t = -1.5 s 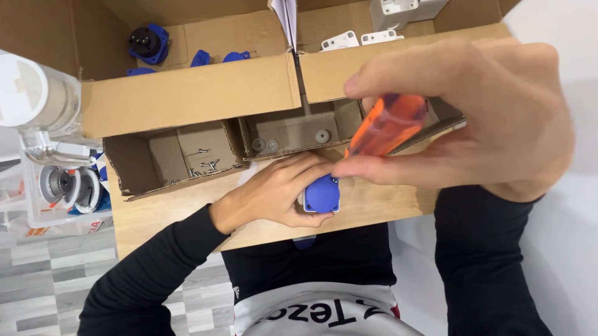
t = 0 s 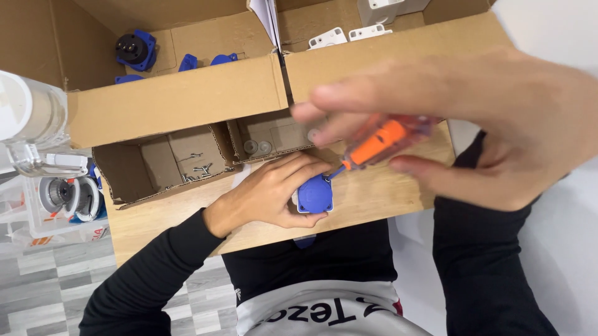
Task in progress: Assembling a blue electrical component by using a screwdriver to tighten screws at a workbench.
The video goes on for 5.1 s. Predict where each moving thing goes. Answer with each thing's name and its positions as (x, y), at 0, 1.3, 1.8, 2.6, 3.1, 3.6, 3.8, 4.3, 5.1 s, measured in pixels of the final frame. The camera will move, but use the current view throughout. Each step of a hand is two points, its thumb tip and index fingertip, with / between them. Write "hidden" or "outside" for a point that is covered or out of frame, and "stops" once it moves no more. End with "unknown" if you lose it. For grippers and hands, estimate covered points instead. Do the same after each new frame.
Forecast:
orange-handled screwdriver: (372, 147) (376, 168) (374, 145) (376, 154) (365, 156) (374, 167) (369, 154) (374, 162) (374, 159)
small metal screw: (327, 178) (335, 177) (337, 176) (336, 177) (337, 176) stops
right hand: (340, 216)/(319, 131) (392, 168)/(343, 146) (321, 206)/(337, 121) (351, 189)/(340, 133) (329, 221)/(331, 133) (362, 188)/(327, 147) (337, 170)/(344, 145) (370, 195)/(327, 141) (328, 180)/(338, 146)

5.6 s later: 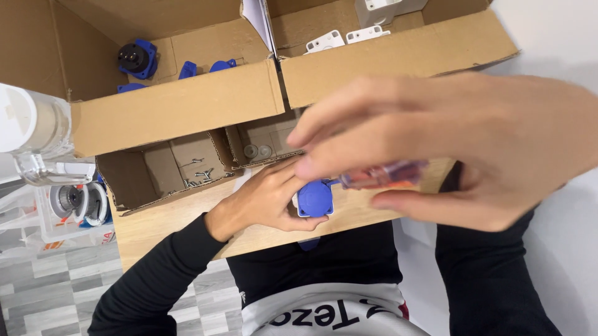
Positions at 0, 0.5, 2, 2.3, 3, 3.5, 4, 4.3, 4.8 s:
orange-handled screwdriver: (374, 175) (370, 184) (213, 156) (210, 139) (318, 141) (401, 199) (394, 226) (398, 229) (395, 220)
blue and white electrical socket: (315, 199) (315, 198) (329, 195) (328, 194) (316, 203) stops
small metal screw: hidden hidden hidden (125, 184) (165, 195) (253, 218) (261, 252) (271, 255) (277, 250)
left hand: (325, 219)/(324, 173) (327, 223)/(326, 172) (327, 217)/(324, 176) (330, 217)/(331, 170) (329, 253)/(333, 209) (248, 247)/(220, 230) (274, 250)/(264, 248) (274, 257)/(273, 256) (274, 258)/(270, 259)
right hand: (374, 187)/(320, 181) (384, 199)/(339, 172) (229, 164)/(206, 130) (234, 144)/(212, 99) (370, 133)/(410, 80) (469, 204)/(515, 171) (449, 227)/(486, 207) (455, 232)/(489, 213) (451, 220)/(478, 198)

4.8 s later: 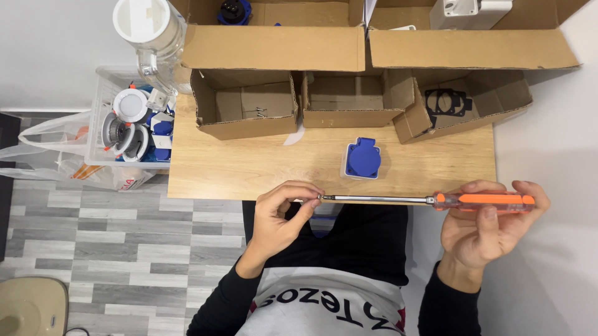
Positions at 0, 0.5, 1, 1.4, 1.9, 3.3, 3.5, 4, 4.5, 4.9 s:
orange-handled screwdriver: (432, 200) (432, 201) (465, 200) (517, 178) (504, 146) (472, 138) (468, 145) (467, 139) (469, 148) (461, 139)
blue and white electrical socket: (363, 160) (363, 160) (363, 160) (363, 164) (358, 172) stops
small metal screw: (320, 197) (324, 201) (350, 224) (382, 200) (392, 183) (397, 183) (396, 182) (391, 180) (396, 182) (390, 180)
left hand: (318, 201)/(316, 199) (322, 203)/(324, 204) (351, 190)/(360, 173) (354, 189)/(375, 159) (358, 195)/(368, 162) (363, 200)/(369, 164) stops
right hand: (489, 205)/(518, 189) (483, 202)/(516, 182) (522, 196)/(578, 163) (574, 175)/outside (539, 137)/outside (461, 151)/(530, 74) (464, 162)/(522, 84) (407, 142)/(511, 81) (469, 166)/(526, 88) (410, 144)/(509, 84)

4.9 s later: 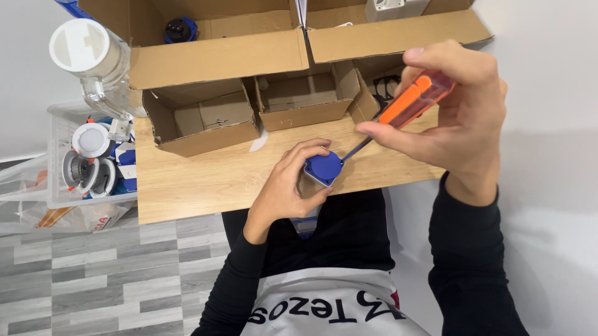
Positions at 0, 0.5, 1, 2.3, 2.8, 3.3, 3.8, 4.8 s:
orange-handled screwdriver: (394, 114) (392, 113) (390, 118) (385, 113) (377, 118) (367, 109) (383, 118) (388, 110)
small metal screw: (342, 162) (341, 161) (342, 164) (336, 165) (314, 165) (308, 157) (323, 159) (331, 150)
right hand: (355, 127)/(419, 58) (396, 127)/(413, 45) (354, 132)/(411, 63) (382, 124)/(402, 45) (374, 123)/(406, 53) (354, 106)/(397, 35) (373, 129)/(423, 49) (362, 108)/(435, 54)

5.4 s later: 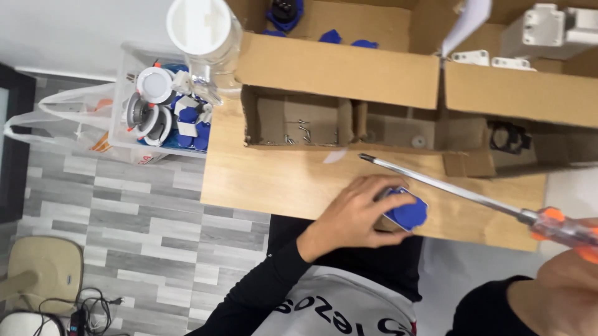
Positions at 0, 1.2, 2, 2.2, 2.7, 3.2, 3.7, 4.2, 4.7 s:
orange-handled screwdriver: (519, 216) (418, 139) (503, 249) (486, 255) (476, 256) (476, 257) (493, 273) (524, 285) (582, 272)
small metal screw: hidden (313, 107) (374, 204) (374, 222) (366, 227) (368, 231) (375, 250) (410, 284) (450, 244)
left hand: (408, 235)/(412, 199) (420, 226)/(423, 183) (369, 225)/(369, 197) (380, 235)/(383, 213) (371, 231)/(375, 225) (367, 232)/(376, 226) (365, 248)/(380, 244) (410, 272)/(424, 253) (404, 231)/(432, 216)
right hand: (565, 229)/(549, 220) (449, 153)/(500, 147) (568, 275)/outside (546, 277)/(581, 272) (534, 275)/(567, 269) (531, 273)/(570, 268) (532, 286)/(588, 282) (563, 296)/outside outside

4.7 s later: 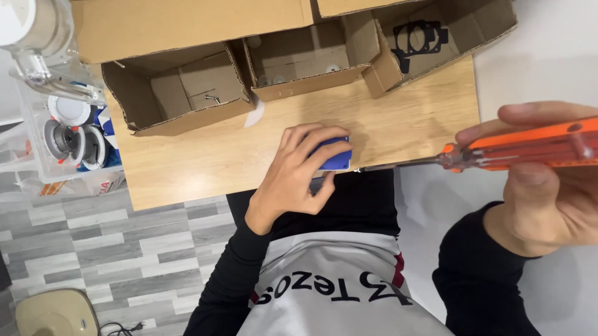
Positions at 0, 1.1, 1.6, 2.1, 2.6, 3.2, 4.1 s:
orange-handled screwdriver: (477, 155) (445, 141) (447, 145) (447, 145) (447, 146) (437, 140) (430, 159)
small metal screw: (356, 171) (347, 157) (350, 156) stops
left hand: (331, 173)/(348, 149) (347, 193)/(341, 138) stops
right hand: (530, 155)/(510, 118) (418, 160)/(441, 101) (418, 162)/(424, 148) (422, 169)/(434, 118) (397, 178)/(469, 83) (410, 158)/(452, 85) (446, 162)/(409, 125)

